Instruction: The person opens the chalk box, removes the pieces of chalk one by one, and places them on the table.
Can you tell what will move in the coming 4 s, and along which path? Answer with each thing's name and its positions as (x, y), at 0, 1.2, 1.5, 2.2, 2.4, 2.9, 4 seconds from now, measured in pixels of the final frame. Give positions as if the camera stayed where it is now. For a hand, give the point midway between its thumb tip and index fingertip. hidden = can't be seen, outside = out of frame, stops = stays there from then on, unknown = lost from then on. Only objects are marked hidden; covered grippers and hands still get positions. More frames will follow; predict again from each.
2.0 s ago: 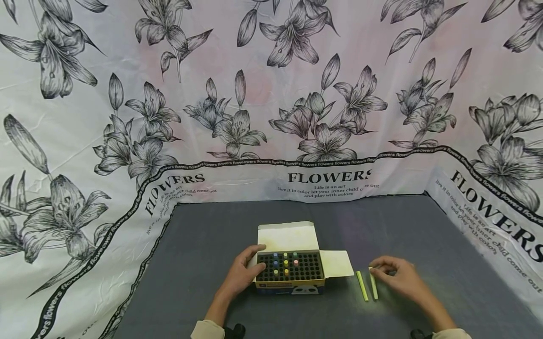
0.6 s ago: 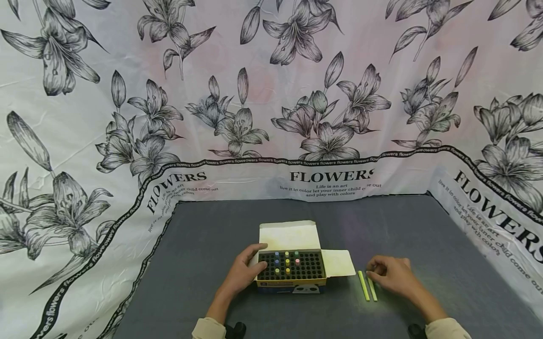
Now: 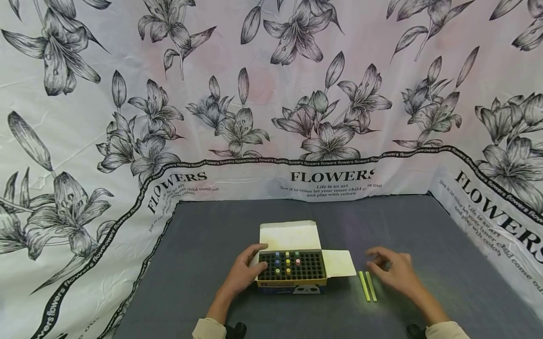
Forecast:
right hand: (368, 259) (321, 258) (309, 259) (301, 262) (301, 262) (301, 261) (301, 253)

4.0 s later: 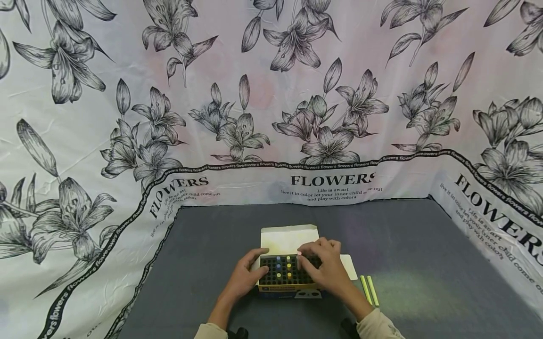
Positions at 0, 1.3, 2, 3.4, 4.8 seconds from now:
pink chalk stick: (299, 260) (331, 261) (363, 266) (382, 290) (380, 292)
right hand: (302, 256) (333, 248) (367, 253) (377, 274) (352, 254)

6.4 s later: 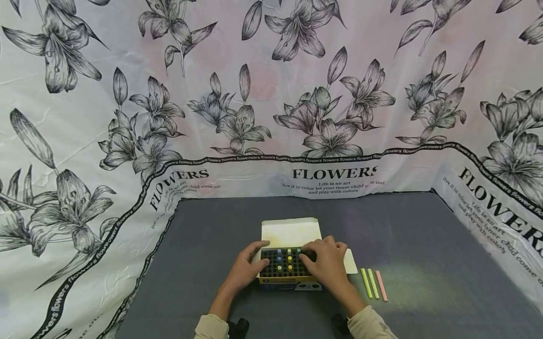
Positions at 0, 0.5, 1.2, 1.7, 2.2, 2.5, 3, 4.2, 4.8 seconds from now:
teal green chalk stick: (299, 250) (299, 250) (298, 248) (297, 245) (303, 246) (313, 248) (340, 252) (388, 276) (389, 284)
right hand: (304, 252) (303, 251) (301, 248) (300, 245) (308, 240) (318, 239) (345, 243) (389, 261) (386, 267)

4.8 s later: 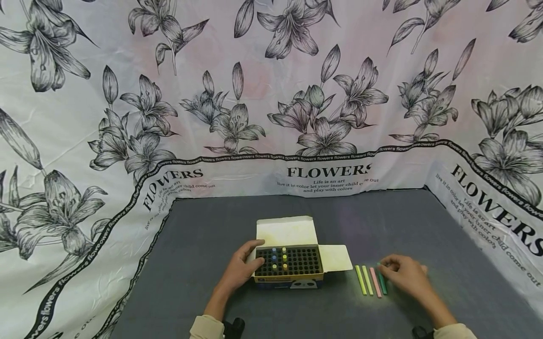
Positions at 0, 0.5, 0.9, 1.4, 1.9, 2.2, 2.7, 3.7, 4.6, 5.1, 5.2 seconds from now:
right hand: (380, 264) (380, 265) (380, 260) (367, 247) (351, 248) (336, 248) (308, 254) (289, 265) stops

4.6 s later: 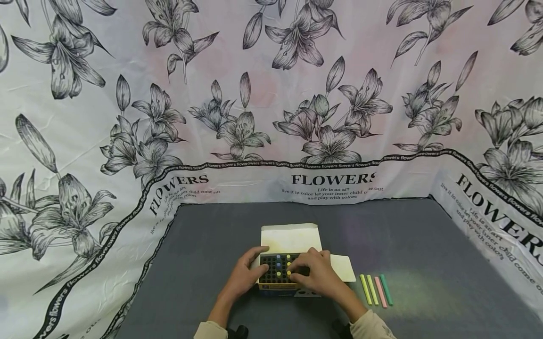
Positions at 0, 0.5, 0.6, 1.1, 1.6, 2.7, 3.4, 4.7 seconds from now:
orange-yellow chalk stick: (288, 272) (288, 271) (288, 271) (290, 266) (303, 263) (359, 267) (388, 277) (394, 292)
right hand: (292, 273) (292, 271) (291, 270) (293, 261) (307, 253) (363, 255) (388, 262) (390, 276)

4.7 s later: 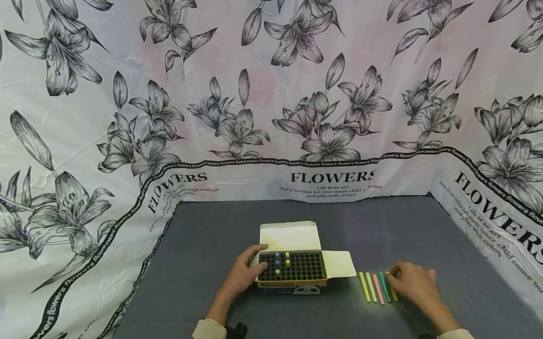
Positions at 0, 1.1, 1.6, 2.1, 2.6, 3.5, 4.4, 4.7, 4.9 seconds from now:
right hand: (389, 273) (361, 253) (335, 254) (315, 257) (296, 259) (292, 263) (291, 257) (292, 253) (296, 249)

